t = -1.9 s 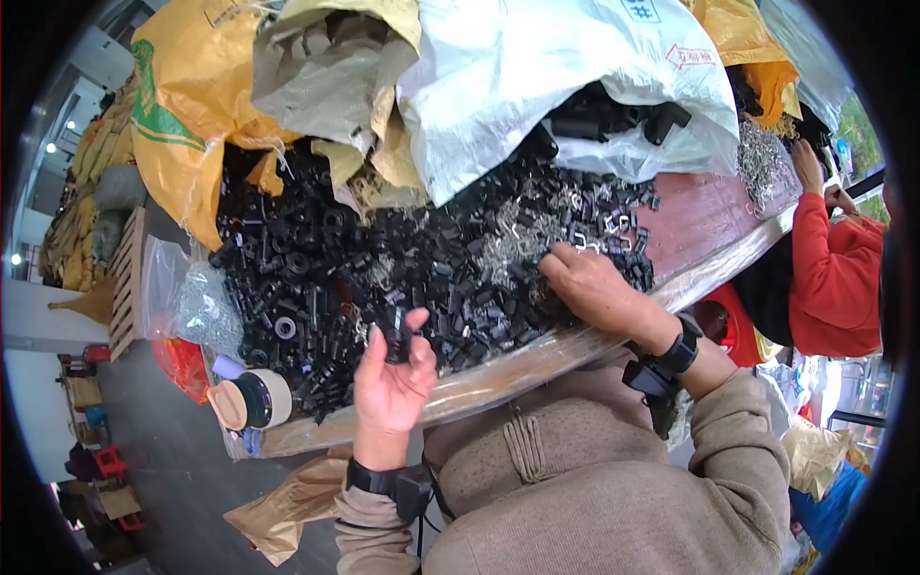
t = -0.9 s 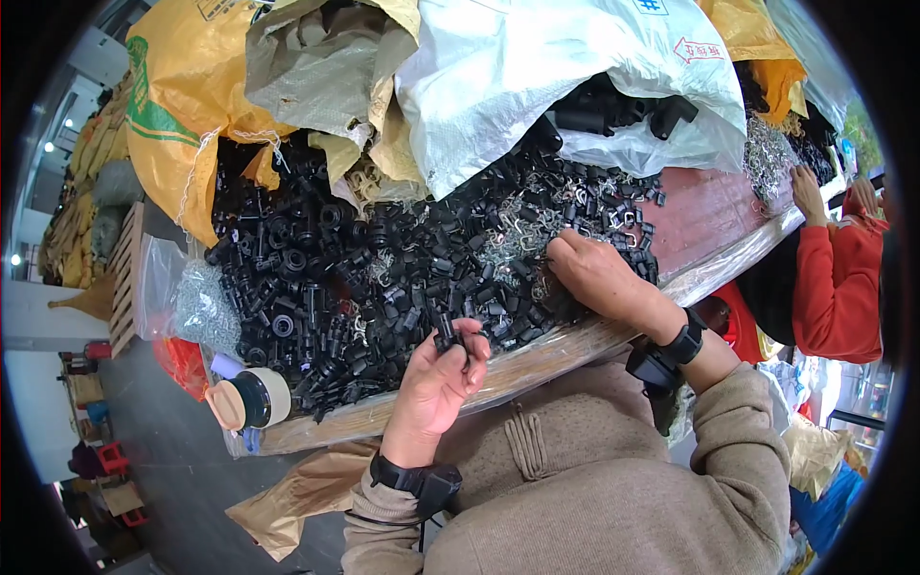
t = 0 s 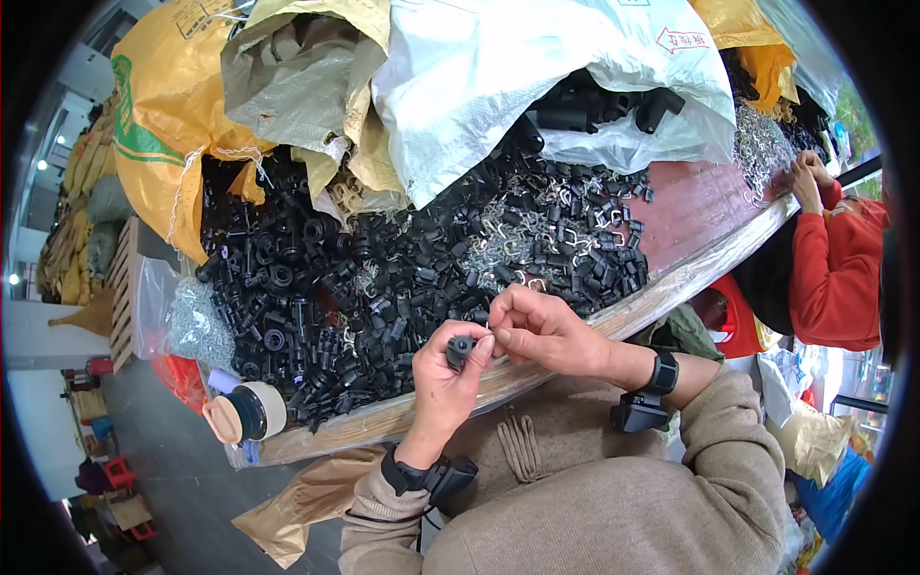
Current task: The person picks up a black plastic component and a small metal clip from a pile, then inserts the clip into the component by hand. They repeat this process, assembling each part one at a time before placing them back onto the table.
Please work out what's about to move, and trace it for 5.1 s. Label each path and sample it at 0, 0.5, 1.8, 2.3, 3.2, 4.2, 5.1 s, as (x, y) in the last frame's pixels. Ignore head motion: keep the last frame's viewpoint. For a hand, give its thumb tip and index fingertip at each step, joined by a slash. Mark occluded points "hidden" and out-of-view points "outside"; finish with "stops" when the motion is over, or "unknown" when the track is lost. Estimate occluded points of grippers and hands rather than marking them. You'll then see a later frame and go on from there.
black plastic cylindrical component: (460, 351) (484, 357) hidden (522, 340) hidden (486, 347) (489, 324)
small metal clip: hidden hidden hidden hidden hidden (531, 285) (503, 315)
left hand: (490, 339)/(487, 334) (510, 350)/(509, 348) (557, 360)/(564, 350) (511, 354)/(521, 339) unknown
right hand: (499, 334)/(498, 328) (536, 367)/(539, 351) (580, 379)/(585, 367) (536, 364)/(538, 355) (575, 225)/(578, 216) (536, 285)/(537, 288) (510, 320)/(508, 309)

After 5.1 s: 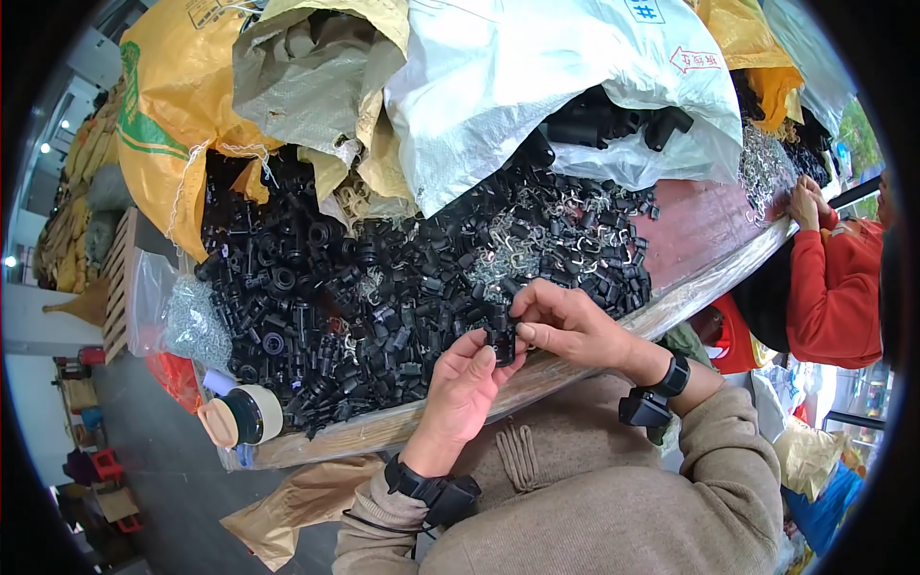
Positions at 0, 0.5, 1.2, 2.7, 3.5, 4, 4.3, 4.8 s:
black plastic cylindrical component: (502, 335) (496, 376) (505, 346) (418, 385) (400, 390) (427, 379) (492, 360) (510, 355)
small beige plastic piece: hidden hidden hidden hidden hidden (460, 312) (511, 373) (515, 367)
small metal clip: (516, 326) (536, 364) hidden hidden hidden hidden hidden hidden
left hand: (486, 355)/(498, 334) (482, 390)/(497, 367) (496, 365)/(510, 353) (409, 403)/(420, 387) (391, 407)/(406, 389) (420, 401)/(433, 382) (484, 385)/(489, 365) (506, 377)/(511, 361)
right hand: (523, 332)/(520, 320) (542, 378)/(549, 375) (525, 365)/(527, 358) (468, 247)/(460, 228) (345, 246)/(330, 224) (457, 315)/(473, 310) (524, 369)/(522, 361) (524, 366)/(526, 356)

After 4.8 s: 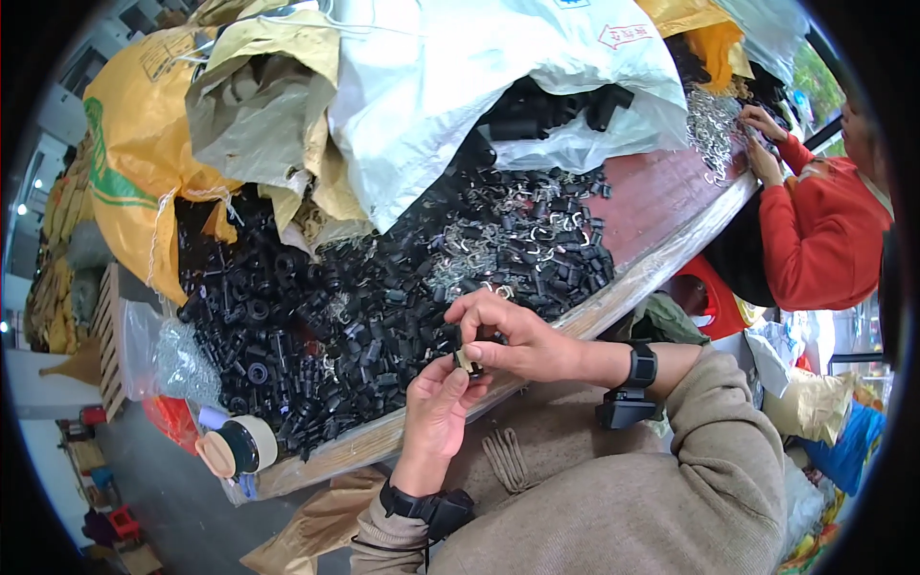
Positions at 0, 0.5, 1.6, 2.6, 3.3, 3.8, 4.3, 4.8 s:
black plastic cylindrical component: (463, 349) (473, 332) (455, 346) (518, 350) (463, 457) (458, 450) (434, 372) (450, 395)
black plastic elbow housing: (516, 128) (516, 128) (516, 128) (516, 128) (533, 136) (653, 188) (489, 356) (494, 381)
small beige plastic piece: (467, 359) (474, 345) (459, 359) (519, 363) hidden hidden hidden hidden
left hand: (461, 371)/(466, 355) (464, 348)/(474, 339) (449, 367)/(451, 351) (501, 358)/(521, 350) (444, 463)/(463, 443) (442, 456)/(455, 425) (430, 378)/(441, 357) (450, 397)/(458, 373)
right hand: (471, 357)/(474, 347) (512, 316)/(514, 298) (491, 372)/(494, 373) (560, 290)/(561, 265) (565, 157)/(569, 126) (709, 181)/(685, 165) (465, 389)/(432, 345) (470, 408)/(437, 373)

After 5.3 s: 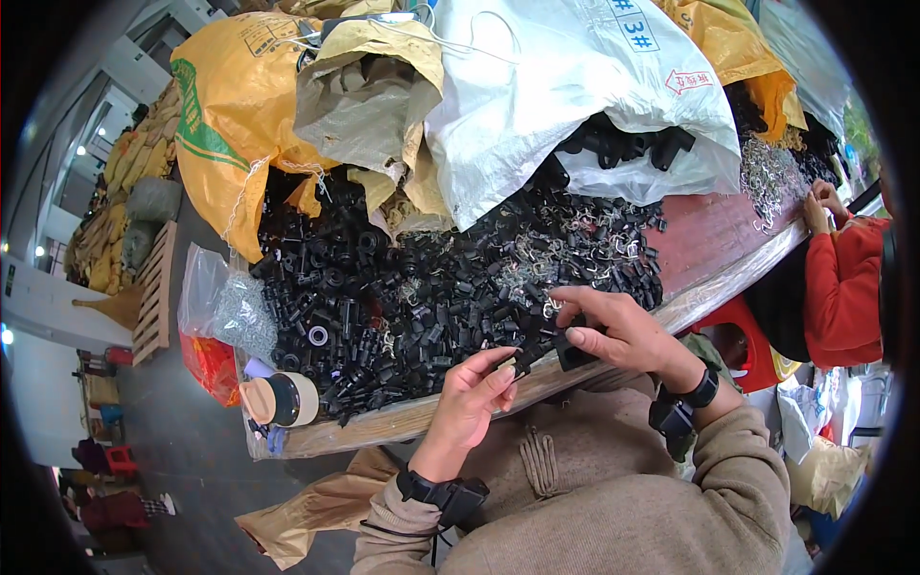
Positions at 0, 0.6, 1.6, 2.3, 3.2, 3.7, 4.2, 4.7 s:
black plastic cylindrical component: (520, 362) (517, 339) (528, 366) hidden hidden hidden hidden hidden
black plastic elbow housing: (569, 349) (549, 353) (555, 377) (560, 375) (560, 359) (644, 370) (685, 383) hidden
small beige plastic piece: (507, 365) (513, 339) hidden hidden hidden hidden hidden hidden
left hand: (508, 369)/(515, 350) (516, 343)/(519, 333) (527, 369)/(533, 357) (532, 354)/(523, 317) (539, 347)/(525, 315) (504, 360)/(490, 327) (408, 288)/(387, 273) (411, 310)/(415, 295)
right hand: (568, 342)/(553, 297) (534, 326)/(522, 299) (538, 350)/(533, 340) (557, 390)/(507, 339) (578, 318)/(530, 322) (650, 347)/(608, 359) (689, 386)/(697, 362) (601, 276)/(606, 271)

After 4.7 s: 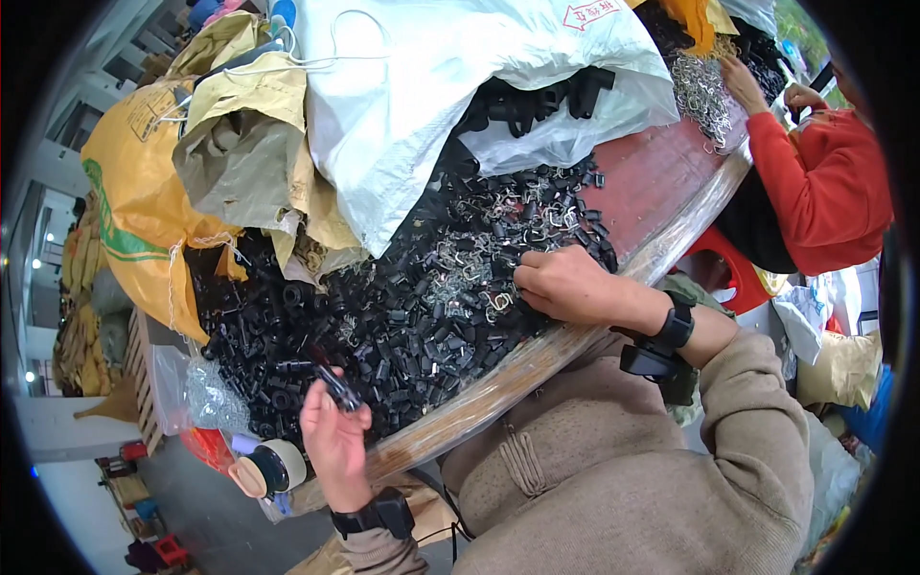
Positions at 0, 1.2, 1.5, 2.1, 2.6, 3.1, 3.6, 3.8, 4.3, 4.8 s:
black plastic cylindrical component: (339, 388) (469, 381) (447, 389) (430, 406) (438, 407) (469, 391) (467, 386) (458, 377) (452, 382) (426, 375)
small metal spring: hidden (499, 340) (479, 363) (461, 398) (456, 398) hidden hidden hidden hidden hidden
left hand: (329, 398)/(331, 376) (497, 363)/(486, 359) (473, 370)/(467, 371) (458, 393)/(458, 393) (433, 404)/(448, 379) (448, 399)/(469, 376) (467, 398)/(481, 381) (450, 392)/(466, 375) (440, 394)/(456, 381) (419, 395)/(435, 373)
right hand: (531, 293)/(535, 285) (509, 346)/(494, 340) (494, 365)/(484, 357) (469, 399)/(469, 388) (470, 402)/(471, 394) (484, 405)/(477, 401) (485, 402)/(484, 395) (470, 391)/(469, 384) (520, 254)/(531, 251) (492, 319)/(498, 331)

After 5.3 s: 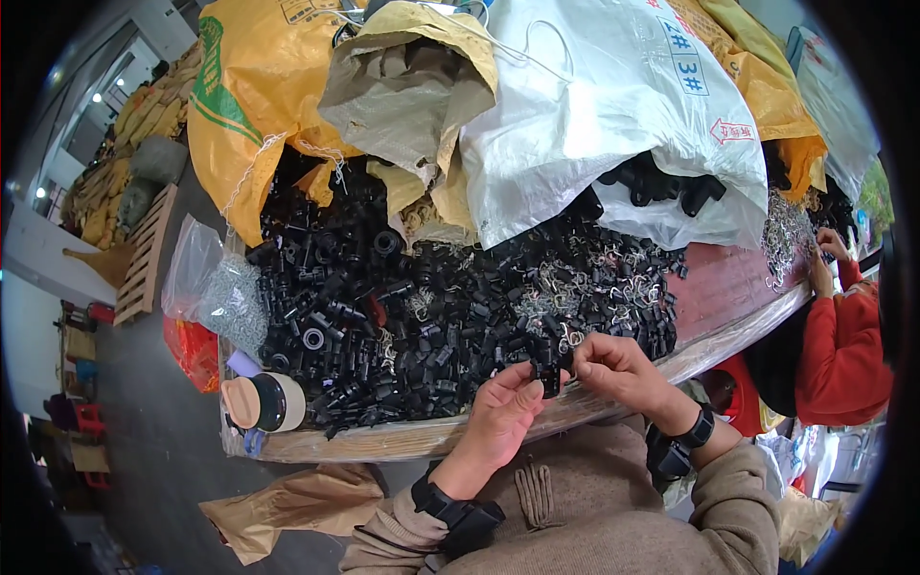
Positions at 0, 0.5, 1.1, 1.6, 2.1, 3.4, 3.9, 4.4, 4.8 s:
black plastic cylindrical component: (548, 368) (551, 368) (560, 388) (562, 378) (568, 379) (516, 379) hidden hidden hidden
black plastic cylindrical component: hidden hidden hidden hidden hidden hidden (381, 344) (419, 316) (495, 358)
small metal clip: (571, 362) (575, 373) (577, 380) (579, 386) (591, 378) hidden hidden hidden hidden
left hand: (534, 386)/(549, 367) (539, 382)/(554, 364) (550, 393)/(566, 379) (549, 390)/(563, 375) (557, 393)/(571, 372) (509, 388)/(514, 372) (389, 353)/(374, 328) (420, 335)/(419, 315) (491, 371)/(491, 348)
right hand: (578, 371)/(582, 378) (582, 376)/(585, 370) (568, 419)/(558, 397) (587, 393)/(591, 379) (599, 375)/(603, 374) (586, 396)/(592, 373) (578, 393)/(578, 371) (591, 375)/(589, 358) (591, 318)/(585, 299)

